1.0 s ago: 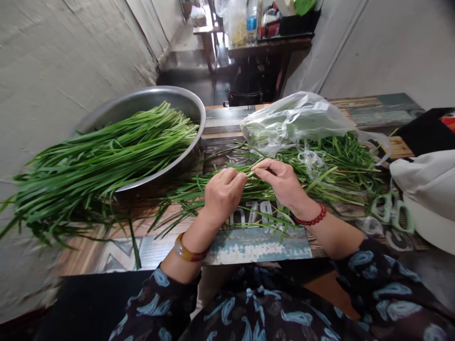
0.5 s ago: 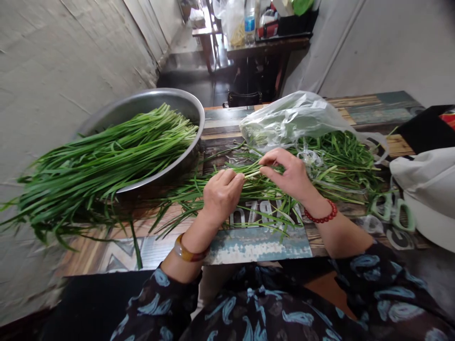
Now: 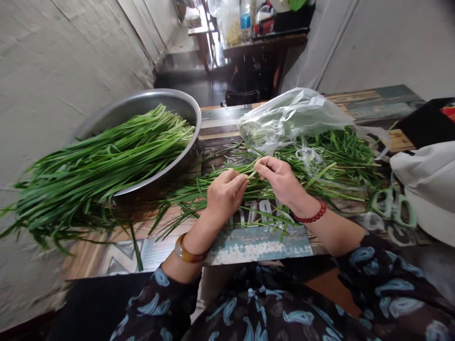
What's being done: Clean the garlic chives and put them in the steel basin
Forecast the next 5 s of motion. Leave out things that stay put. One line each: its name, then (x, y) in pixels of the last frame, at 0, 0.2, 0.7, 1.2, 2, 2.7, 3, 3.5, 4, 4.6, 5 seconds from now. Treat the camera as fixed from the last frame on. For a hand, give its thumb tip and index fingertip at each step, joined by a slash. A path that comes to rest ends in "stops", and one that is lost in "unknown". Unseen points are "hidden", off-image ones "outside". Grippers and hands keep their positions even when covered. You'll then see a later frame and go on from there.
small bunch of garlic chives: (246, 170) (247, 171) (247, 174) (248, 174) (243, 172) (242, 171) (230, 164) (207, 158) (208, 158) (210, 161) (211, 161)
left hand: (247, 181)/(248, 182) (245, 177)/(246, 184) (246, 180)/(248, 184) (246, 178)/(245, 187) (242, 178)/(243, 182) (241, 178)/(242, 181) (227, 170)/(231, 171) (212, 162)/(212, 165) (213, 161)/(214, 167) (215, 162)/(217, 170) (216, 163)/(217, 170)
right hand: (254, 164)/(256, 169) (268, 151)/(268, 160) (250, 169)/(252, 173) (250, 176)/(251, 165) (256, 173)/(251, 173) (267, 154)/(268, 160) (275, 156)/(278, 162) (253, 234)/(249, 223) (277, 171)/(274, 175) (261, 175)/(261, 179) (262, 195)/(258, 197)

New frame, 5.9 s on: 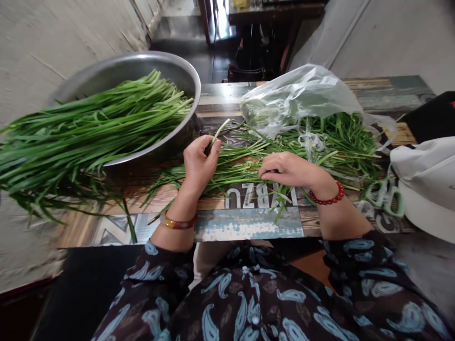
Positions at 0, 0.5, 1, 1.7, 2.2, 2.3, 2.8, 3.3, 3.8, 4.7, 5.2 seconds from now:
small bunch of garlic chives: (214, 139) (213, 140) (218, 143) (224, 143) (233, 154) (236, 153) (239, 157) (220, 141) (215, 142) (237, 154) (237, 153)
left hand: (219, 142)/(219, 150) (219, 142)/(219, 150) (222, 145)/(224, 151) (229, 147)/(232, 152) (240, 158)/(237, 169) (240, 158)/(237, 169) (245, 161)/(237, 174) (227, 147)/(225, 156) (223, 142)/(227, 149) (243, 162)/(237, 168) (240, 161)/(235, 167)
right hand: (263, 176)/(261, 182) (253, 182)/(248, 186) (261, 146)/(253, 145) (261, 141)/(260, 149) (280, 126)/(273, 140) (270, 133)/(267, 137) (255, 143)/(253, 153) (276, 130)/(272, 140) (261, 145)/(260, 148) (256, 153)/(252, 141) (259, 149)/(256, 143)

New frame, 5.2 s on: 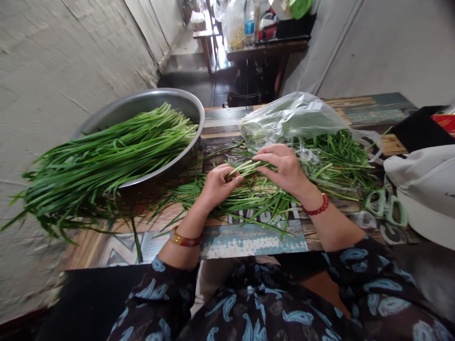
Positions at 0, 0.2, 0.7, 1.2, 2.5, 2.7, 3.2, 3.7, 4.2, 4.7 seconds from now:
left hand: (241, 177)/(237, 183) (242, 177)/(236, 183) (242, 176)/(236, 183) (236, 171)/(229, 179) (237, 171)/(232, 182) (235, 173)/(231, 182) (230, 176)/(225, 182) (238, 175)/(232, 182) (245, 176)/(239, 188) (243, 176)/(235, 186)
right hand: (258, 165)/(255, 160) (252, 169)/(252, 171) (252, 165)/(253, 166) (281, 144)/(279, 151) (265, 155)/(264, 160) (266, 153)/(263, 159) (265, 155)/(264, 160) (255, 163)/(254, 163) (255, 163)/(256, 164) (252, 170)/(252, 171)

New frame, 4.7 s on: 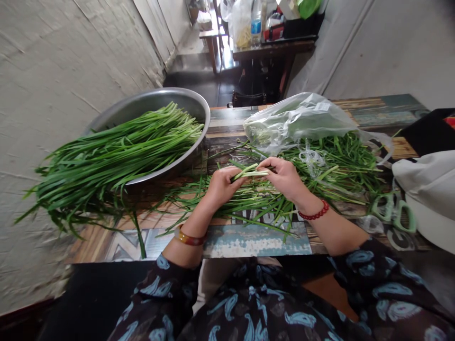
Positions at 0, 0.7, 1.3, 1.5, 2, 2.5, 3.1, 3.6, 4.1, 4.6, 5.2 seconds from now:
small bunch of garlic chives: (242, 173) (243, 173) (242, 173) (240, 172) (143, 118) (99, 31) (151, 133) (141, 140) (141, 140) hidden hidden
left hand: (247, 176)/(239, 186) (243, 179)/(244, 175) (239, 180)/(241, 180) (238, 174)/(238, 177) (109, 61)/(155, 100) unknown
right hand: (257, 171)/(256, 171) (270, 159)/(256, 153) (264, 175)/(245, 151) (266, 174)/(250, 147) (239, 206)/(231, 186) (240, 193)/(235, 184) (247, 185)/(240, 179) (289, 144)/(281, 140) (278, 152)/(270, 151) (271, 161)/(269, 164) (265, 164)/(266, 162)

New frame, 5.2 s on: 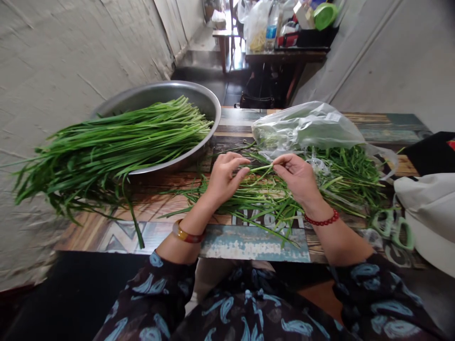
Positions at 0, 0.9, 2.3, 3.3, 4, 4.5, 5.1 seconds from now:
single garlic chive stalk: (255, 169) (248, 163) (236, 158) (258, 180) (231, 218) (227, 224) (194, 177)
left hand: (247, 168)/(249, 166) (244, 164)/(241, 173) (232, 161)/(235, 169) (256, 183)/(257, 185) (226, 228)/(233, 225) (227, 230)/(226, 234) (186, 183)/(184, 189)
right hand: (272, 167)/(273, 165) (280, 159)/(273, 163) (274, 166)/(267, 158) unknown

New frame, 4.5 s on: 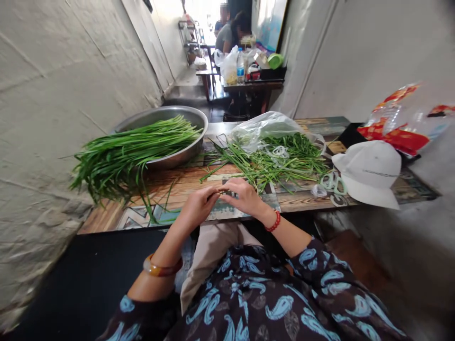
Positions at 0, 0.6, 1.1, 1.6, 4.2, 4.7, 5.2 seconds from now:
single garlic chive stalk: (220, 190) (196, 153) (218, 138) hidden hidden hidden hidden
pile of loose chive trimmings: (267, 166) (267, 166) (267, 166) (264, 162) (248, 167) (237, 171) (222, 171)
left hand: (219, 194)/(220, 200) (191, 154)/(190, 162) (215, 147)/(219, 141) (241, 162)/(237, 144) (240, 171)/(224, 154) (237, 171)/(227, 154) (228, 175)/(221, 158)
right hand: (222, 194)/(220, 191) (237, 191)/(241, 198) (232, 193)/(236, 196) (273, 179)/(282, 151) (263, 167)/(258, 162) (241, 174)/(246, 166) (229, 165)/(220, 163)

